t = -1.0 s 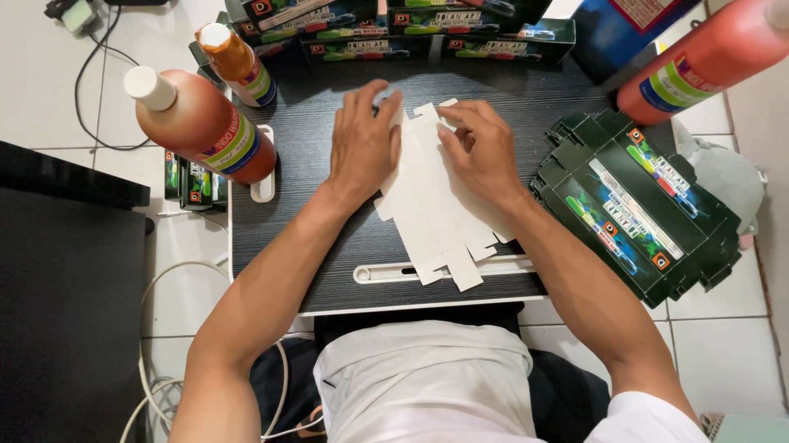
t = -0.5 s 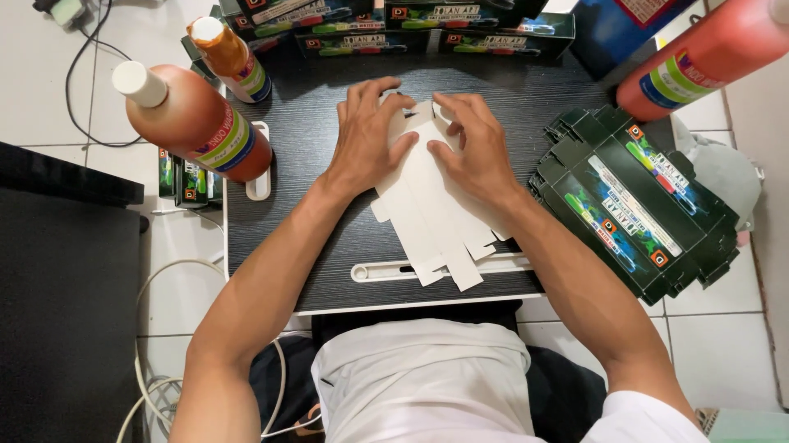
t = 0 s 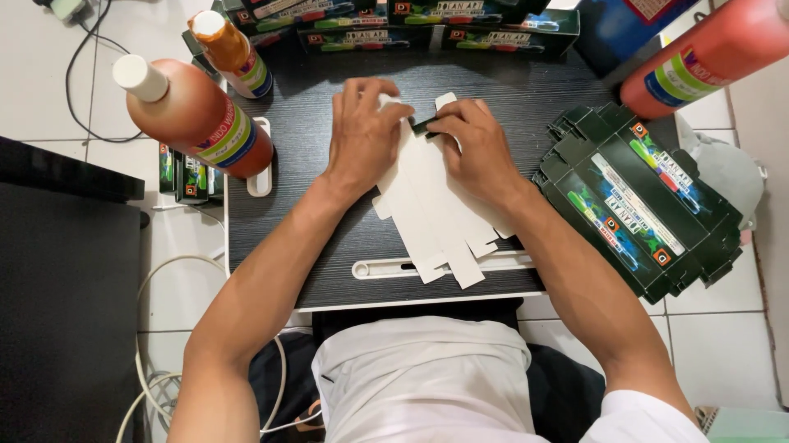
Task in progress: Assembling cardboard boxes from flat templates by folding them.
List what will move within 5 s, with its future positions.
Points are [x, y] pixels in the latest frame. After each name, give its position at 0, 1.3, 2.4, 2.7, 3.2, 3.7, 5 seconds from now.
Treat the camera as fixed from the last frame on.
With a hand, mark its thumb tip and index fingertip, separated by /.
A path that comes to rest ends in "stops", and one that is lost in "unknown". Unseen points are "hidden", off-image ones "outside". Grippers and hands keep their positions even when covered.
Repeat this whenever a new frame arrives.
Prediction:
flat cardboard box template, white inside and dark green printed outside: [434, 194] [431, 188] [439, 191] [434, 194] [425, 196] [426, 193] [435, 178]
left hand: [394, 118]/[411, 112] [405, 134]/[414, 128] [419, 120]/[419, 116] [411, 111]/[415, 86] [414, 125]/[428, 114] [420, 135]/[427, 131] [398, 113]/[365, 73]
right hand: [444, 137]/[430, 129] [437, 140]/[423, 123] [458, 118]/[465, 74] [453, 124]/[456, 75] [455, 126]/[439, 123] [455, 132]/[441, 119] [483, 95]/[489, 69]

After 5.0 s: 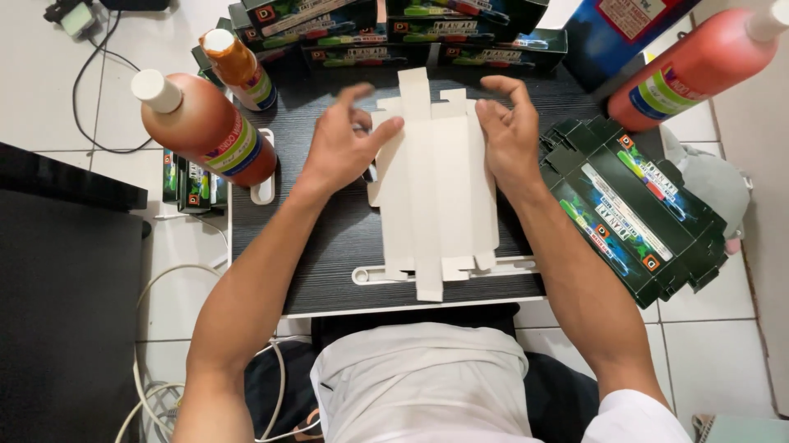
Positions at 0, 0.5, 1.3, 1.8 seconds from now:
flat cardboard box template, white inside and dark green printed outside: [434, 187] [450, 162] [463, 169] [455, 179]
left hand: [398, 125]/[367, 88] [425, 156]/[414, 81] [388, 135]/[373, 98] [386, 137]/[382, 118]
right hand: [478, 108]/[484, 83] [499, 108]/[428, 105] [484, 140]/[491, 95] [455, 141]/[467, 104]

